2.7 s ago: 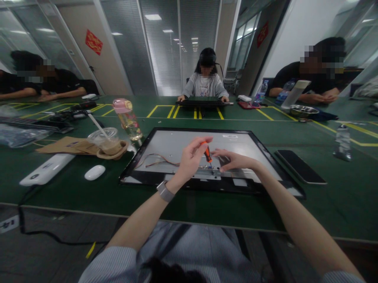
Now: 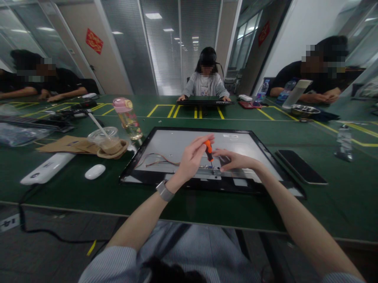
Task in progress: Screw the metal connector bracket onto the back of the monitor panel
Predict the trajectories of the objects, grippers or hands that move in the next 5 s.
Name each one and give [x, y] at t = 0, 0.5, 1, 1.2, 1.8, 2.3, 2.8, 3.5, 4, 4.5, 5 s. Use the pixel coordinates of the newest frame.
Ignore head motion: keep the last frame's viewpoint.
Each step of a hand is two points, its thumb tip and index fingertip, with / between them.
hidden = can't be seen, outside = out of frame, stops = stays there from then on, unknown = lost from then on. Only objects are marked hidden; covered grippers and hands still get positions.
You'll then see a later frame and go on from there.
left hand: [207, 145]/[217, 137] [207, 146]/[215, 139] [207, 145]/[212, 141] [205, 145]/[214, 141] [205, 145]/[214, 137] [210, 150]/[215, 140] [208, 149]/[215, 139] [208, 145]/[210, 143] [207, 144]/[209, 142] [210, 149]/[210, 145] [204, 143]/[208, 141]

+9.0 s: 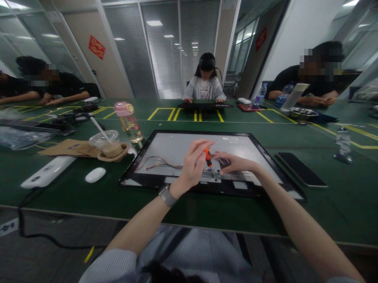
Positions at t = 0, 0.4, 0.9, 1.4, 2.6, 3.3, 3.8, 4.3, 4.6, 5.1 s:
left hand: [205, 152]/[216, 145] [208, 151]/[216, 140] [206, 149]/[213, 141] [211, 152]/[213, 145] [207, 149]/[210, 142] [208, 149]/[211, 145] [206, 148]/[210, 142] [205, 147]/[208, 140] [209, 149]/[206, 143] [205, 147]/[208, 140]

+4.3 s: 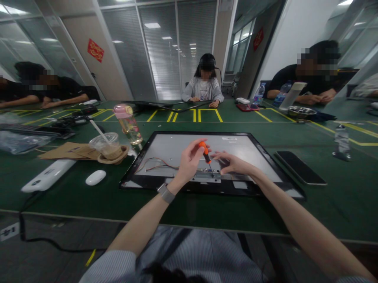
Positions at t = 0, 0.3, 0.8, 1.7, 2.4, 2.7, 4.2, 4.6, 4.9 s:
left hand: [204, 147]/[207, 141] [208, 150]/[205, 144] [204, 147]/[206, 141] [207, 150]/[211, 141] [205, 149]/[210, 141] [205, 149]/[210, 142] [207, 151]/[210, 142] [211, 155]/[211, 144] [206, 152]/[210, 139]

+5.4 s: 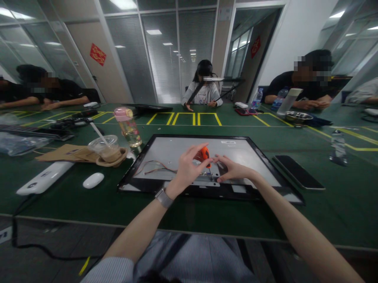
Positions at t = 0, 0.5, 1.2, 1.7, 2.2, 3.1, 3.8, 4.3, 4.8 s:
orange and black screwdriver: [207, 160] [196, 154] [192, 155] [193, 156] [192, 156] [196, 159] [196, 158] [194, 157] [192, 158]
left hand: [211, 159]/[209, 144] [196, 147]/[191, 132] [200, 150]/[192, 142] [201, 152]/[194, 144] [195, 151]/[193, 148] [199, 145]/[203, 151] [199, 143]/[204, 148] [201, 142]/[196, 147] [193, 143]/[196, 148]

